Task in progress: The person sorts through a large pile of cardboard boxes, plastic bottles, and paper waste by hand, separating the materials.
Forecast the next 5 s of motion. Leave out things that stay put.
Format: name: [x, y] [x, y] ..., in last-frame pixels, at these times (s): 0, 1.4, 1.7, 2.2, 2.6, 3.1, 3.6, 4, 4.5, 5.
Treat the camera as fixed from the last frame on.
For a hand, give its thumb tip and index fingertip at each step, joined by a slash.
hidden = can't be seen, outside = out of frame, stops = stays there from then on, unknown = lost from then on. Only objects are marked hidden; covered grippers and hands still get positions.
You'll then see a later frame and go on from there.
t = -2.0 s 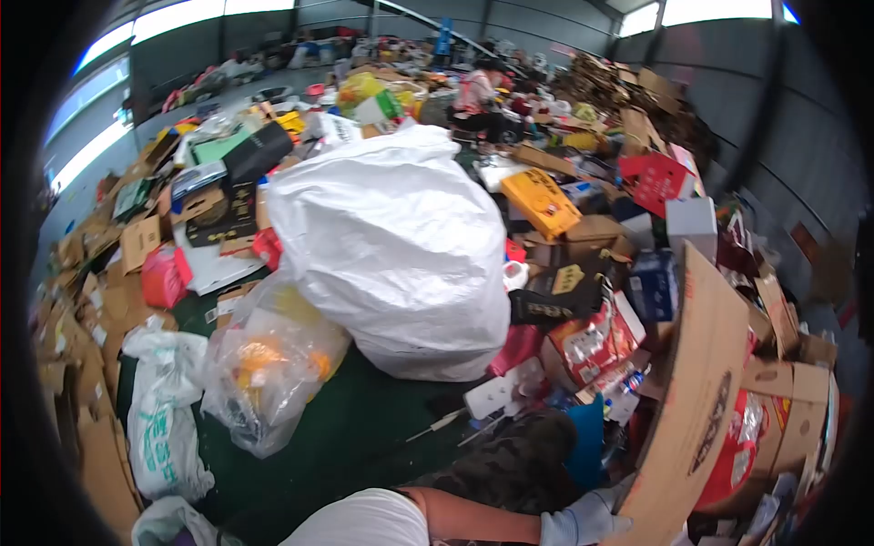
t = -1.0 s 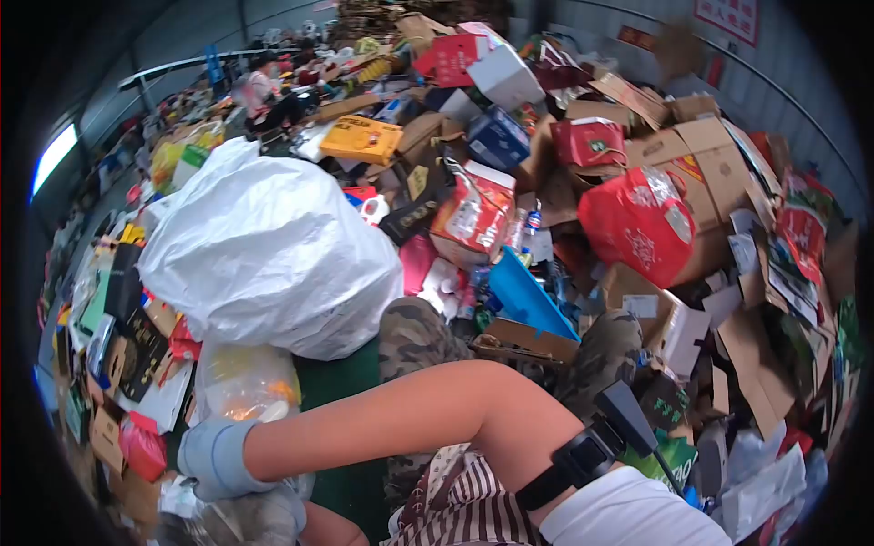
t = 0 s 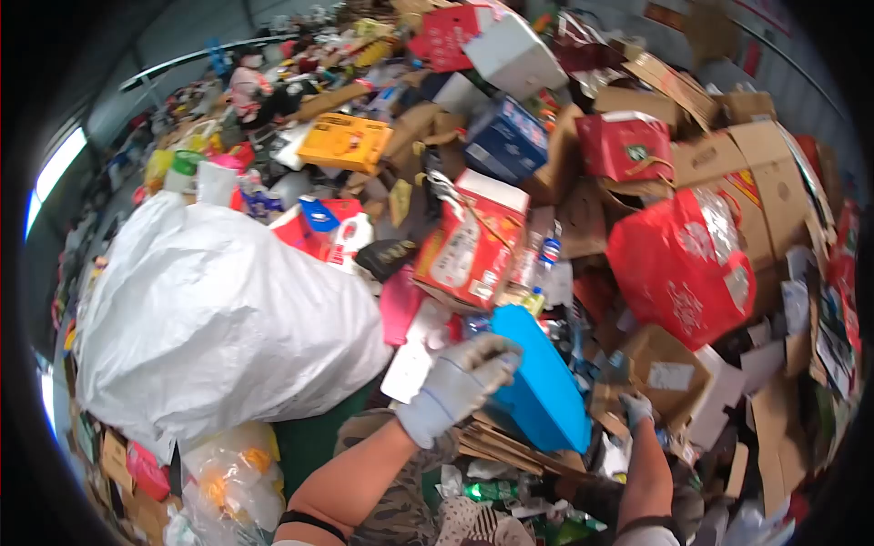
brown cardboard box with red-printed tape: [655, 375] [492, 536] [483, 531] outside outside outside [474, 530] [489, 535] [486, 533] [473, 533]
small knife with pale handle: hidden hidden hidden outside outside outside [513, 463] [543, 459] [496, 507] [478, 517]
left hand: [513, 363]/[518, 353] [472, 466]/[470, 445] [470, 473]/[461, 447] [460, 500]/[445, 469] [442, 545]/[410, 513] outside/[424, 527] [467, 528]/[452, 509] [501, 463]/[488, 435] [477, 528]/[450, 514] [465, 533]/[433, 521]
right hand: [622, 395]/[626, 393] [542, 509]/[543, 488] [526, 495]/[530, 476] [649, 506]/[615, 498] outside outside [525, 470]/[532, 464] [549, 471]/[556, 466] [514, 515]/[525, 497] [494, 524]/[513, 506]

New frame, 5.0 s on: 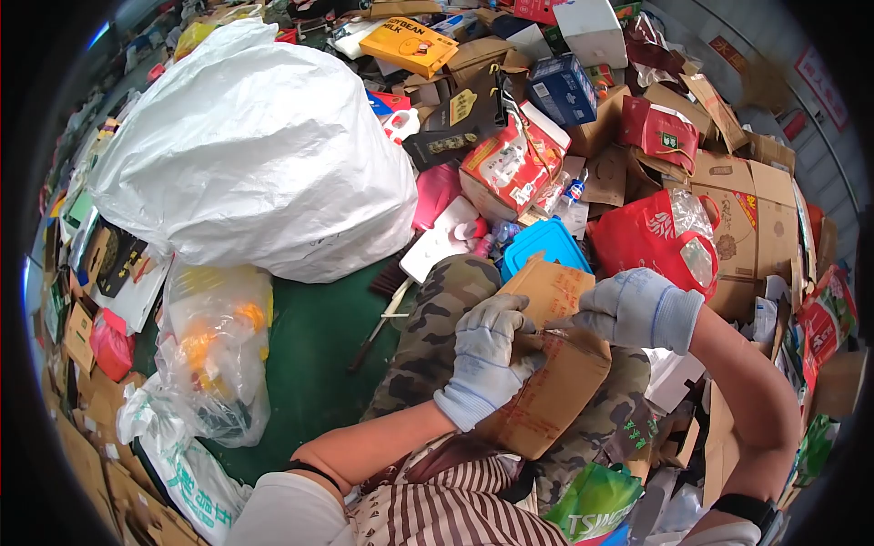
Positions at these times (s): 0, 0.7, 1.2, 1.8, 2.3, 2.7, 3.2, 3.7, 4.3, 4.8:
brown cardboard box with red-printed tape: [544, 355] [552, 361] [543, 357] [549, 343] [551, 334] [544, 335] [547, 348] [536, 340] [523, 319] [510, 325]
small knife with pale handle: [565, 322] [557, 332] [622, 295] [572, 316] [560, 295] [551, 344] [537, 400] [529, 394] [520, 386] [538, 373]
left hand: [538, 353]/[524, 326] [542, 358]/[531, 329] [532, 341]/[532, 302] [551, 297]/[538, 265] [549, 289]/[539, 262] [552, 275]/[534, 267] [562, 282]/[541, 270] [537, 346]/[498, 298] [522, 320]/[479, 285] [513, 320]/[543, 313]
right hand: [587, 321]/[593, 316] [575, 331]/[580, 328] [628, 311]/[638, 310] [573, 314]/[573, 317] [562, 292]/[564, 296] [551, 307]/[555, 305] [538, 404]/[539, 403] [515, 406]/[518, 407] [517, 391]/[510, 393] [536, 377]/[530, 376]

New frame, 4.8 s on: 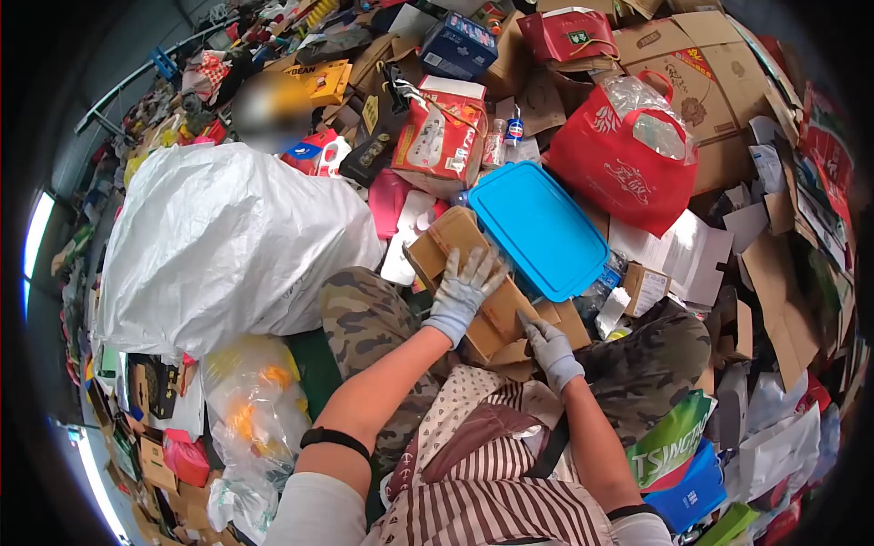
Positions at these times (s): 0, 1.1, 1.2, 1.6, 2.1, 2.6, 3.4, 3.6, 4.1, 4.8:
brown cardboard box with red-printed tape: [475, 289] [471, 299] [471, 303] [470, 294] [492, 310] [493, 322] [485, 338] [499, 268] [530, 283] [543, 257]
small knife with pale handle: [529, 325] [533, 335] [544, 339] [575, 351] [622, 369] [567, 322] hidden hidden hidden hidden
left hand: [474, 284]/[499, 265] [488, 295]/[518, 270] [498, 290]/[519, 274] [527, 272]/[532, 269] [535, 271]/[544, 259] [523, 268]/[536, 249] [501, 279]/[503, 263] [487, 253]/[487, 238] [520, 283]/[521, 263] [516, 218]/[504, 202]
right hand: [527, 330]/[523, 331] [533, 331]/[525, 351] [507, 354]/[502, 363] [513, 364]/[510, 325] [565, 373]/[552, 345] [567, 328]/[570, 317] [561, 451]/[562, 439] [587, 398]/[584, 402] [539, 474]/[527, 473] [624, 411]/[617, 405]

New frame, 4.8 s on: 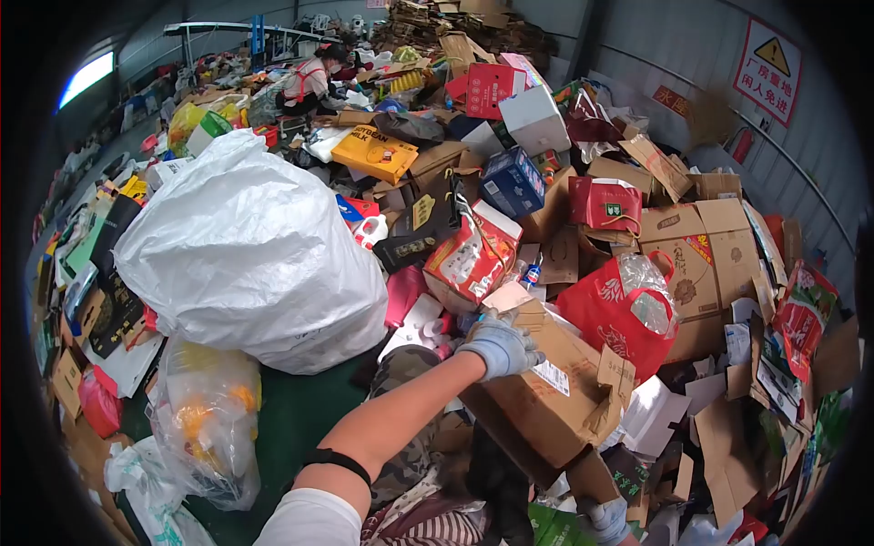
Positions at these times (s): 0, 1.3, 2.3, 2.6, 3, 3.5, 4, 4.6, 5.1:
folded brown cardboard piece with round hole: [486, 449] [486, 449] [486, 449] [486, 449] [486, 449] [486, 449] [473, 442] [547, 362] [519, 336]
left hand: [543, 356]/[533, 341] [524, 371]/[529, 379] unknown
right hand: [578, 513]/[575, 507] [605, 379]/[609, 371] unknown

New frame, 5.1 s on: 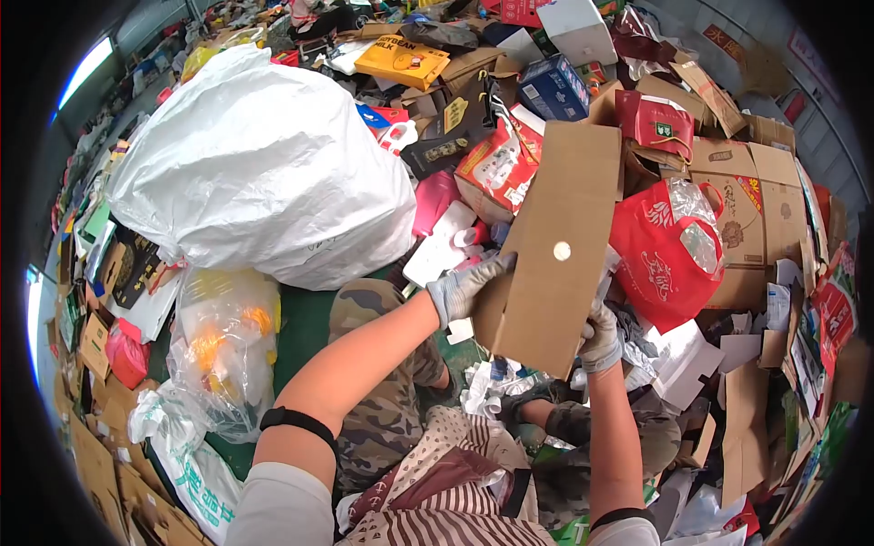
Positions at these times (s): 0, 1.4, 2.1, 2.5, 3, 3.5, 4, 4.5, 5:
folded brown cardboard piece with round hole: [557, 253] [497, 264] hidden hidden hidden hidden hidden hidden hidden
small brown cardboard box with white labels: hidden hidden hidden hidden hidden [629, 377] [645, 362] [584, 379] [513, 435]
left hand: [513, 251]/[532, 254] [492, 292]/[493, 263] [73, 427]/[70, 414] [425, 240]/[445, 235] [590, 241]/[589, 249] [613, 266]/[607, 273] [623, 269]/[617, 272] [586, 320]/[586, 300] [513, 403]/[525, 394]
right hand: [589, 301]/[581, 298] [559, 272]/[555, 270] [523, 335]/[523, 337] [558, 359]/[558, 357] [677, 377]/[680, 375] [627, 375]/[636, 379] [640, 357]/[667, 360] [600, 395]/[643, 347] [568, 418]/[558, 413]

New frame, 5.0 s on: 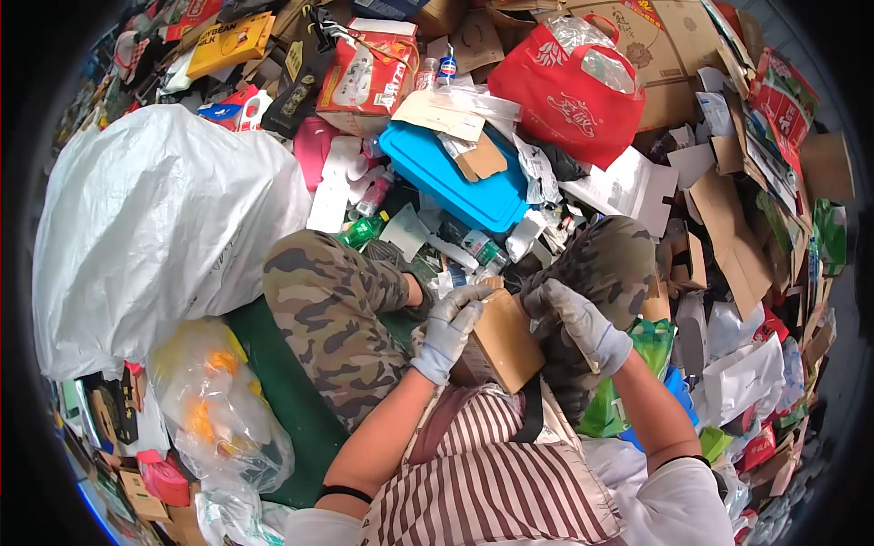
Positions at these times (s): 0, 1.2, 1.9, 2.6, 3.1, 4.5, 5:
small brown cardboard box with white labels: [494, 341] [494, 344] [493, 344] [482, 347] [496, 316] [510, 333] [507, 336]
left hand: [476, 307]/[485, 291] [484, 318]/[490, 297] [481, 314]/[481, 300] [486, 334]/[447, 303] [486, 376]/[472, 299] [483, 379]/[511, 372] [488, 380]/[512, 370]
right hand: [541, 299]/[530, 296] [506, 320]/[511, 313] [540, 379]/[544, 374] [509, 377]/[513, 368] [510, 386]/[512, 380] [526, 342]/[518, 326] [523, 339]/[510, 328]

